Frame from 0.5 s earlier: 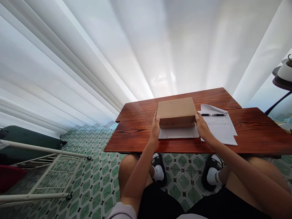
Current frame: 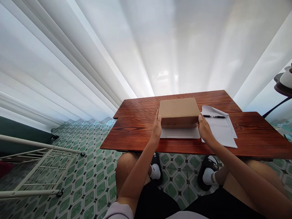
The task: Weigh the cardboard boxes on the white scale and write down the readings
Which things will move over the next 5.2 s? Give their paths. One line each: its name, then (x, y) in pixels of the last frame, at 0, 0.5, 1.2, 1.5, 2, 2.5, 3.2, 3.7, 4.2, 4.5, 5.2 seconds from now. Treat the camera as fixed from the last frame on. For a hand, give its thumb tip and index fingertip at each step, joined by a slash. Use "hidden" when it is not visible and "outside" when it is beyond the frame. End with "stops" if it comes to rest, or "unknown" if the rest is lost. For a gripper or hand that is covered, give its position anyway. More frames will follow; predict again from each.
brown cardboard box: (179, 112) (168, 107) (136, 111) (136, 113) (138, 115) (136, 116) stops
black and silver pen: (214, 117) (214, 117) (214, 117) (214, 117) (214, 117) (214, 117) (214, 117) (214, 117) (212, 115) (218, 110) (231, 120)
left hand: (159, 115)/(160, 110) (146, 111)/(148, 106) (115, 118)/(115, 112) (116, 120)/(116, 115) (118, 122)/(117, 116) (120, 124)/(114, 117) (126, 119)/(113, 107) (203, 130)/(217, 124) (222, 156)/(230, 152) stops
right hand: (199, 114)/(194, 108) (185, 108)/(182, 102) (148, 108)/(148, 105) (147, 110)/(147, 108) (147, 112)/(148, 109) (146, 114)/(148, 109) (207, 105)/(201, 102) (219, 116)/(216, 113) (215, 117)/(215, 118) (220, 114)/(222, 114) (217, 119)/(220, 125)

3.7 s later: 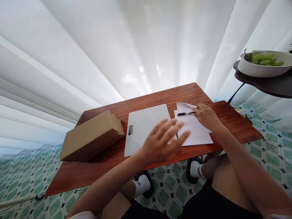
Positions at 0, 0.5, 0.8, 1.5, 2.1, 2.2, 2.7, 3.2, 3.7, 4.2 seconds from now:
black and silver pen: (187, 114) (187, 113) (191, 107) (204, 119) (203, 118) (203, 118) (204, 117) (203, 118) (202, 121) (187, 123)
left hand: (175, 143)/(188, 133) (202, 158)/(209, 151) (202, 158)/(207, 150) (202, 158)/(207, 151) (202, 159)/(207, 150) (202, 158)/(207, 150) (202, 158)/(207, 150) (202, 159)/(207, 150) (203, 156)/(207, 150) (203, 156)/(208, 151)
right hand: (194, 113)/(191, 109) (191, 114)/(191, 114) (195, 110)/(196, 110) (192, 117)/(196, 123) (190, 118)/(197, 124) (190, 119)/(197, 124) (191, 118)/(197, 124) (192, 119)/(198, 124) (191, 116)/(198, 120) (192, 116)/(187, 113)

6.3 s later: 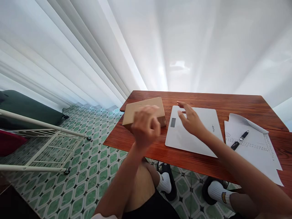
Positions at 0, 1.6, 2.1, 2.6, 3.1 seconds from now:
brown cardboard box: (144, 111) (147, 110) (180, 108) (202, 114) (202, 116)
left hand: (155, 120)/(160, 111) (129, 117)/(125, 109) (158, 112)/(154, 102) (180, 116)/(175, 106) (181, 117)/(176, 108)

